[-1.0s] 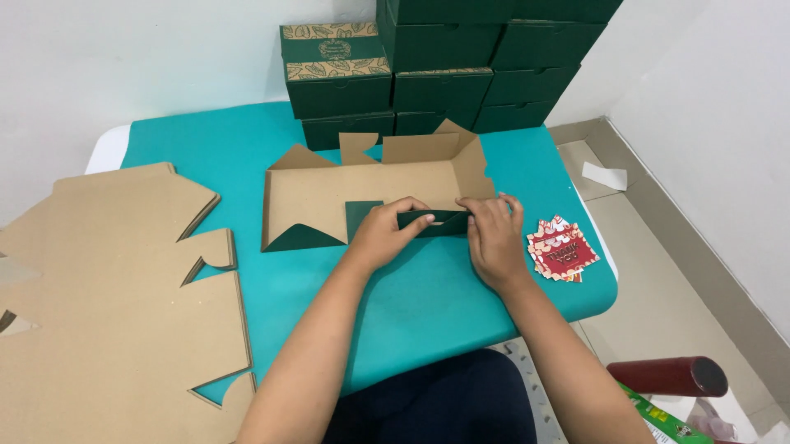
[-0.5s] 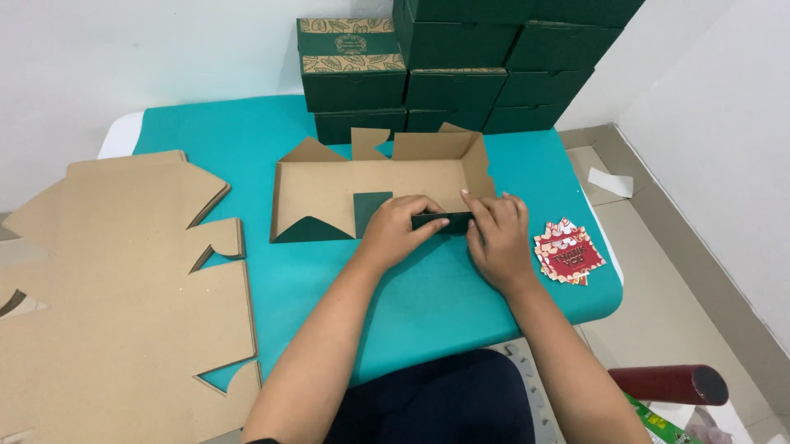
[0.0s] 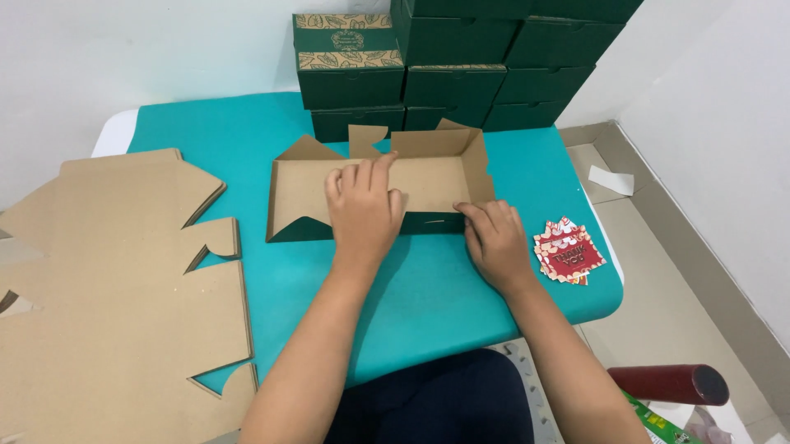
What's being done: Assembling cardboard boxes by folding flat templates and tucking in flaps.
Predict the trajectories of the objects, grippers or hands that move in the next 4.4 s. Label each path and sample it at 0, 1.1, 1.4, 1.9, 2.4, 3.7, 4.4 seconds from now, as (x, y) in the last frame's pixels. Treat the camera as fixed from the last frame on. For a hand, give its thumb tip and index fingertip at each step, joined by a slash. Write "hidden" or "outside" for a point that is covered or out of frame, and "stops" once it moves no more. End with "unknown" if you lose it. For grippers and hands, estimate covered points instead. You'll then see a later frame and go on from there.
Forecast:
green folding cardboard box with brown interior: (380, 185) (381, 176) (385, 171) (389, 164) (410, 158) (426, 163) (458, 159)
left hand: (383, 190)/(395, 152) (417, 211)/(441, 173) (413, 199)/(437, 164) (431, 205)/(435, 175) (447, 214)/(465, 185) (476, 250)/(464, 225) (426, 238)/(438, 225)
right hand: (466, 217)/(454, 206) (470, 212)/(457, 195) (470, 214)/(457, 198) (468, 214)/(455, 200) (465, 216)/(457, 205) (491, 226)/(481, 229) (466, 221)/(466, 209)

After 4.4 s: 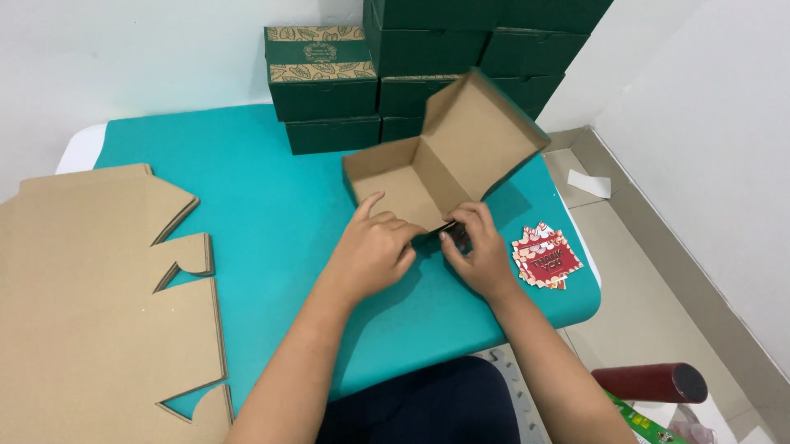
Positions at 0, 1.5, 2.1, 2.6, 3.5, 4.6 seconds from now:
green folding cardboard box with brown interior: (434, 166) (438, 169) (437, 165) (437, 165) (434, 167) (369, 202)
left hand: (405, 245)/(418, 232) (410, 234)/(408, 227) (414, 237)/(405, 226) (403, 221)/(395, 218) (437, 251)/(421, 188) (330, 193)/(327, 180)
right hand: (445, 228)/(444, 216) (449, 226)/(429, 198) (443, 229)/(426, 204) (442, 227)/(426, 204) (438, 229)/(437, 226) (542, 269)/(547, 236)

